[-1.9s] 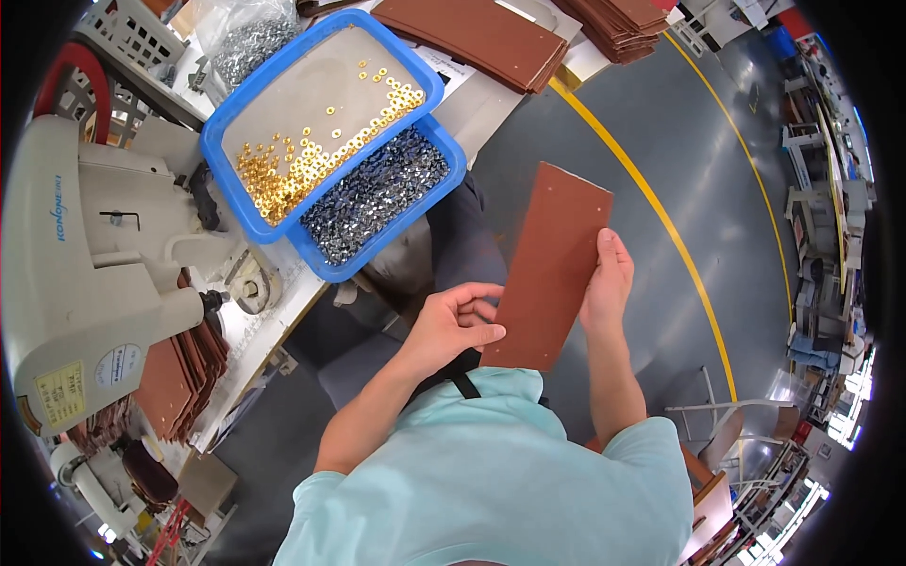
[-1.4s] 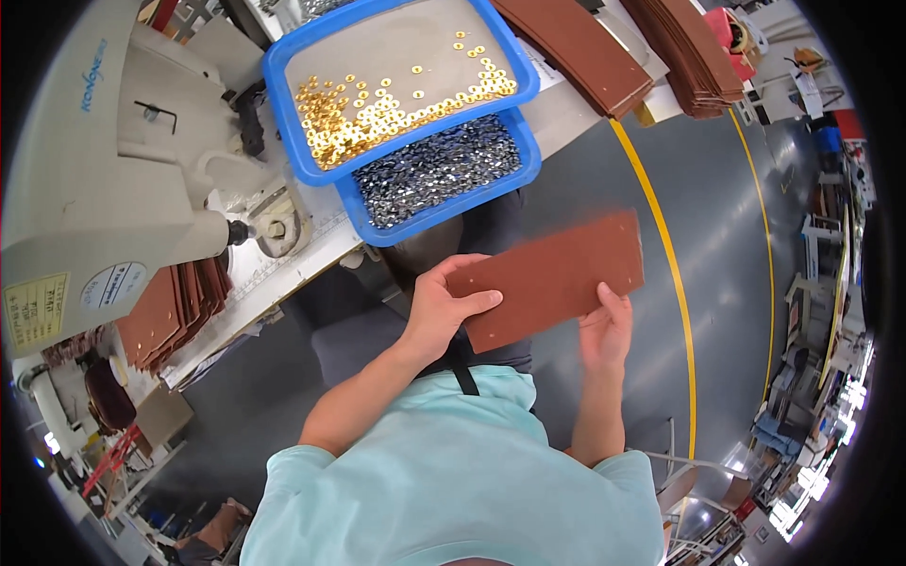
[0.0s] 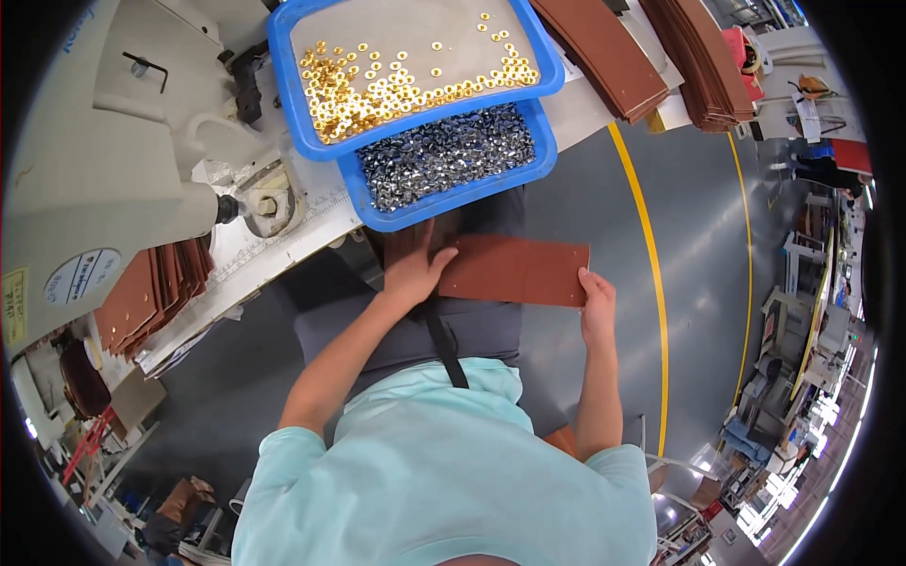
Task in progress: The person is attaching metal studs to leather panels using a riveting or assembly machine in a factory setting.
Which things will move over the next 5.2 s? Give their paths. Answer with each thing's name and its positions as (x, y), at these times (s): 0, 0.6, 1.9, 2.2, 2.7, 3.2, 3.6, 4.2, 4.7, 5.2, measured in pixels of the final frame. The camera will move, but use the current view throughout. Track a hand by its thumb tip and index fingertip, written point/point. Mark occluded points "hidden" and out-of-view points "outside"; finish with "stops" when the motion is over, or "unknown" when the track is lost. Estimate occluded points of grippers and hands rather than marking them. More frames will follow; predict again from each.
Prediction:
brown leather panel with white backing: (510, 270) (522, 301) (507, 322) (510, 316) (487, 332) (453, 325) (425, 307) (397, 308) (401, 333) (417, 290)
small gold stud: hidden hidden hidden hidden hidden hidden hidden hidden (399, 253) (408, 288)
left hand: (456, 259)/(433, 219) (435, 267)/(452, 270) (388, 298)/(396, 295) (439, 332)/(411, 284) (442, 339)/(446, 303) (414, 334)/(418, 301) (402, 311)/(411, 296) (329, 246)/(377, 238) (389, 273)/(402, 241) (413, 299)/(412, 265)
right hand: (584, 271)/(571, 275) (607, 282)/(588, 282) (612, 311)/(598, 305) (574, 338)/(573, 332) (540, 351)/(539, 343) (500, 338)/(498, 325) (435, 191)/(438, 174) (462, 35)/(465, 32) (420, 258)/(408, 252) (431, 270)/(431, 260)

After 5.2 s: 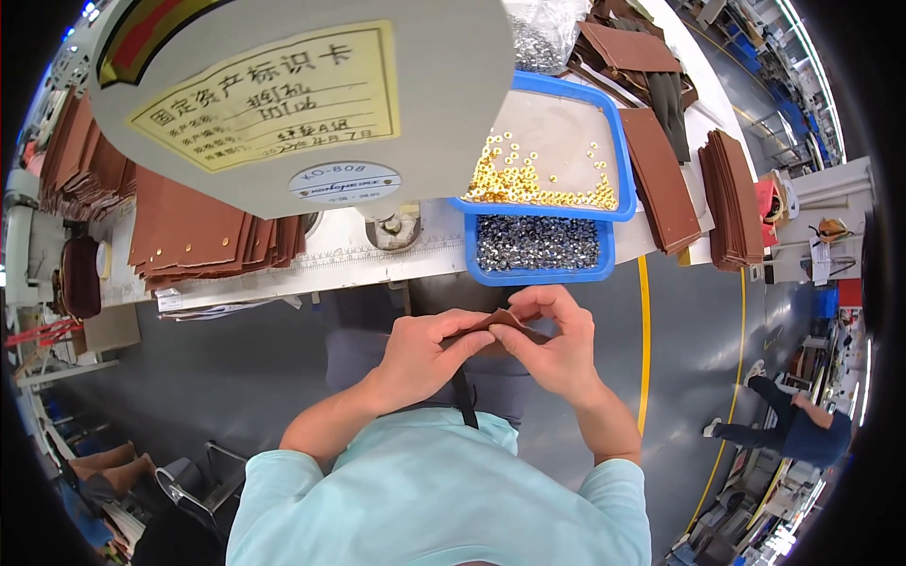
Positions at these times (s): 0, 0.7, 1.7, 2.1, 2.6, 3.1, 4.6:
brown leather panel with white backing: (493, 334) (470, 348) (487, 381) (484, 376) (489, 374) (471, 367) (493, 379)
small gold stud: (494, 328) (487, 365) hidden hidden hidden hidden hidden
left hand: (489, 339)/(493, 314) (479, 370)/(475, 366) (484, 384)/(490, 378) (475, 377)/(481, 369) (472, 373)/(476, 365) (474, 388)/(482, 384) (473, 381)/(478, 372)
right hand: (508, 321)/(512, 313) (540, 246)/(541, 236) (508, 378)/(497, 368) (497, 371)/(488, 360) (504, 380)/(495, 360) (510, 391)/(503, 366) (488, 388)/(490, 359)

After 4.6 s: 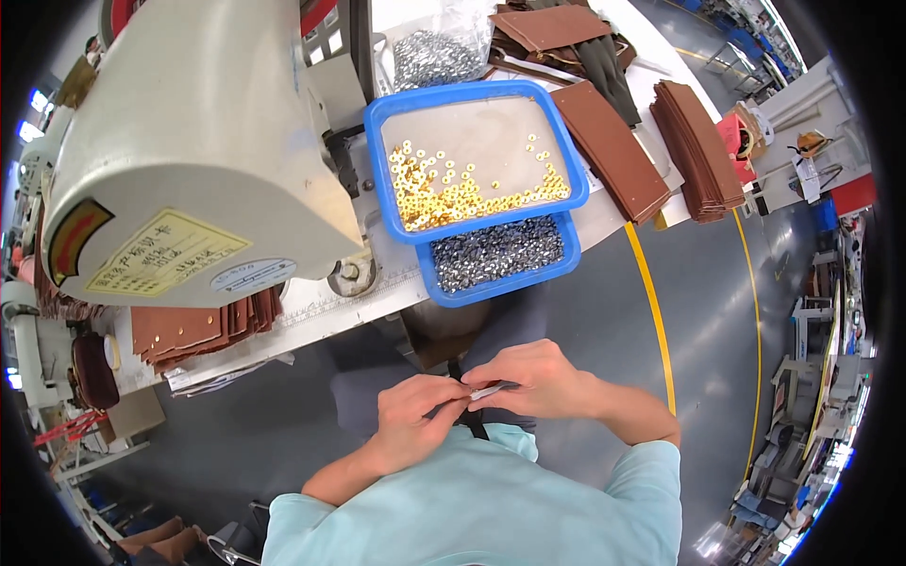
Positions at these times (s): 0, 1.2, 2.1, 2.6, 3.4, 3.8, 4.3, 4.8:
brown leather panel with white backing: (478, 395) (445, 358) (438, 377) (428, 386) (432, 351) (441, 367) (444, 412) (440, 401)
small gold stud: hidden hidden hidden (435, 367) (442, 390) (447, 402) hidden hidden
left hand: (462, 400)/(464, 392) (433, 376)/(425, 355) (406, 360)/(413, 335) (433, 374)/(441, 362) (424, 388)/(424, 389) (438, 409)/(447, 411) (439, 431)/(447, 431) (435, 429)/(438, 425)
right hand: (474, 405)/(469, 378) (517, 220)/(513, 195) (462, 334)/(455, 327) (445, 367)/(446, 357) (484, 258)/(478, 251) (470, 366)/(462, 359) (476, 433)/(463, 425) (469, 428)/(458, 424)

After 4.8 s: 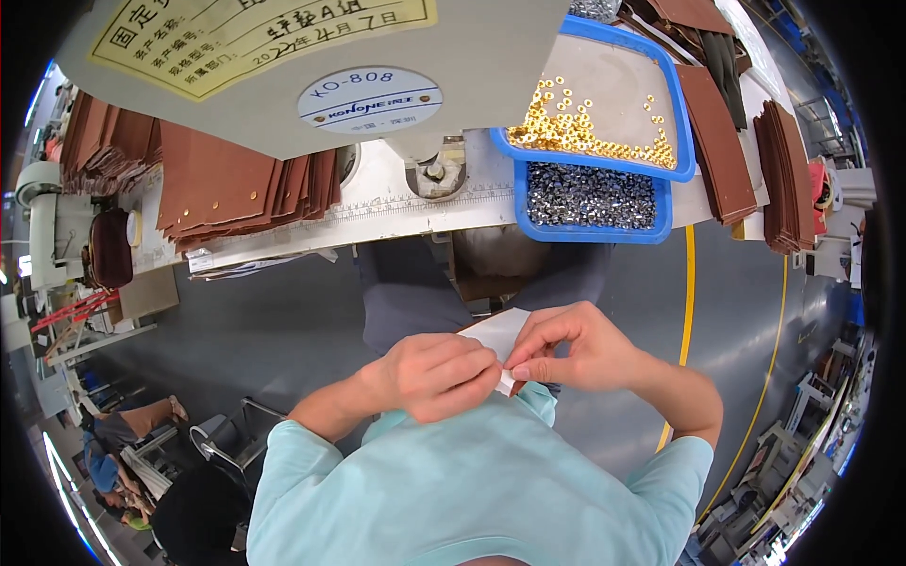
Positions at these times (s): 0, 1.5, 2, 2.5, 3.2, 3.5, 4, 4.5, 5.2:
brown leather panel with white backing: (498, 340) (501, 335) (550, 280) (503, 303) (503, 305) (509, 317) (509, 318) (533, 314) (519, 315)
small gold stud: hidden hidden hidden hidden hidden (530, 287) (518, 285) (514, 301) (521, 332)
left hand: (482, 369)/(490, 366) (466, 330)/(471, 288) (457, 319)/(463, 276) (481, 276)/(488, 259) (492, 272)/(508, 248) (517, 276)/(526, 267) (504, 263)/(520, 275) (517, 311)/(522, 286) (510, 341)/(505, 337)
right hand: (520, 378)/(509, 371) (543, 353)/(540, 284) (611, 253)/(605, 246) (599, 113)/(593, 99) (546, 261)/(545, 252) (541, 293)/(540, 285) (533, 292)/(532, 281) (573, 234)/(573, 222) (589, 201)/(588, 196)

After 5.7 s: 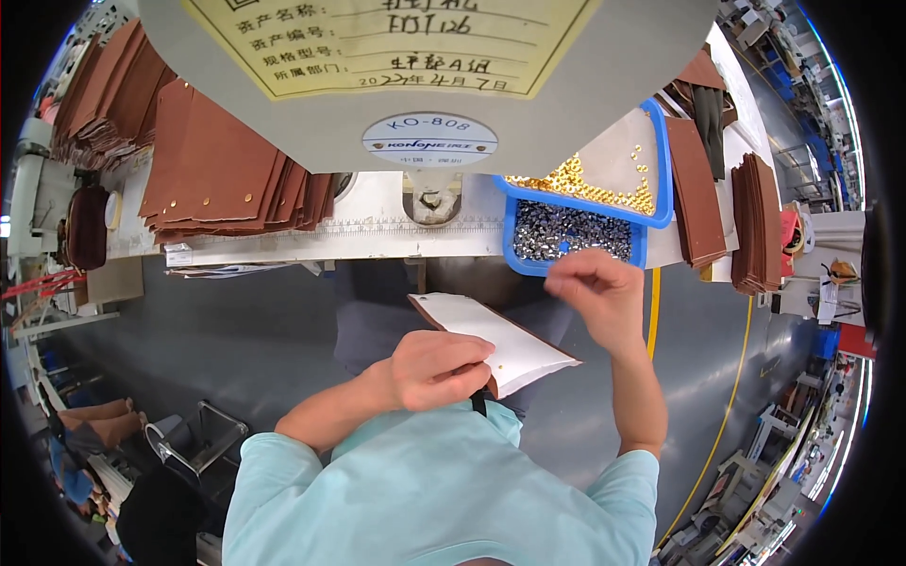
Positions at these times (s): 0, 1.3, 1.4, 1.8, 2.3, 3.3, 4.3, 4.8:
brown leather panel with white backing: (498, 345) (481, 345) (481, 343) (470, 331) (468, 325) (473, 358) (494, 338) (456, 341)
left hand: (482, 368)/(481, 365) (491, 377)/(492, 381) (491, 377)/(492, 381) (487, 374)/(490, 371) (476, 369)/(485, 360) (485, 371)/(494, 369) (483, 350)/(488, 331) (474, 360)/(477, 326)
right hand: (561, 275)/(560, 268) (512, 380)/(503, 358) (512, 382)/(502, 359) (510, 373)/(503, 364) (507, 369)/(504, 359) (513, 370)/(506, 365) (495, 348)/(496, 336) (467, 356)/(478, 344)

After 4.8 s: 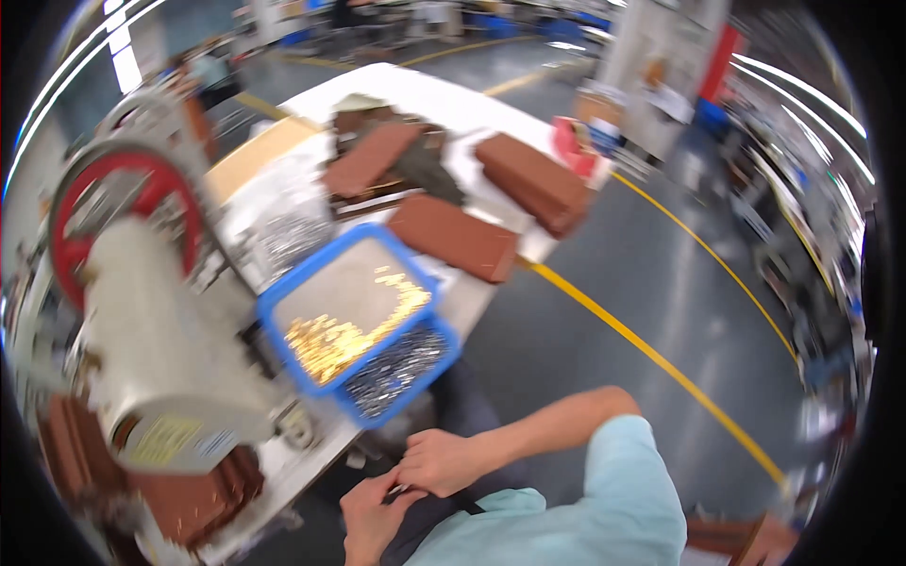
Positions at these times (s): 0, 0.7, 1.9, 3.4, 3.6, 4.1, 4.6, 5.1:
brown leather panel with white backing: (398, 490) (402, 487) (396, 464) (397, 452) (387, 455) (396, 474) (399, 488) (393, 485)
left hand: (423, 491)/(403, 471) (426, 492)/(410, 467) (384, 473)/(373, 440) (391, 487)/(388, 474) (387, 488)/(386, 484) (411, 499)/(405, 491) (411, 504)/(408, 508) (407, 508)/(403, 505)
right hand: (415, 493)/(413, 481) (419, 495)/(415, 482) (383, 283)/(381, 279) (401, 388)/(388, 382) (398, 381)/(386, 376) (408, 453)/(400, 449) (425, 493)/(417, 494) (421, 494)/(414, 492)

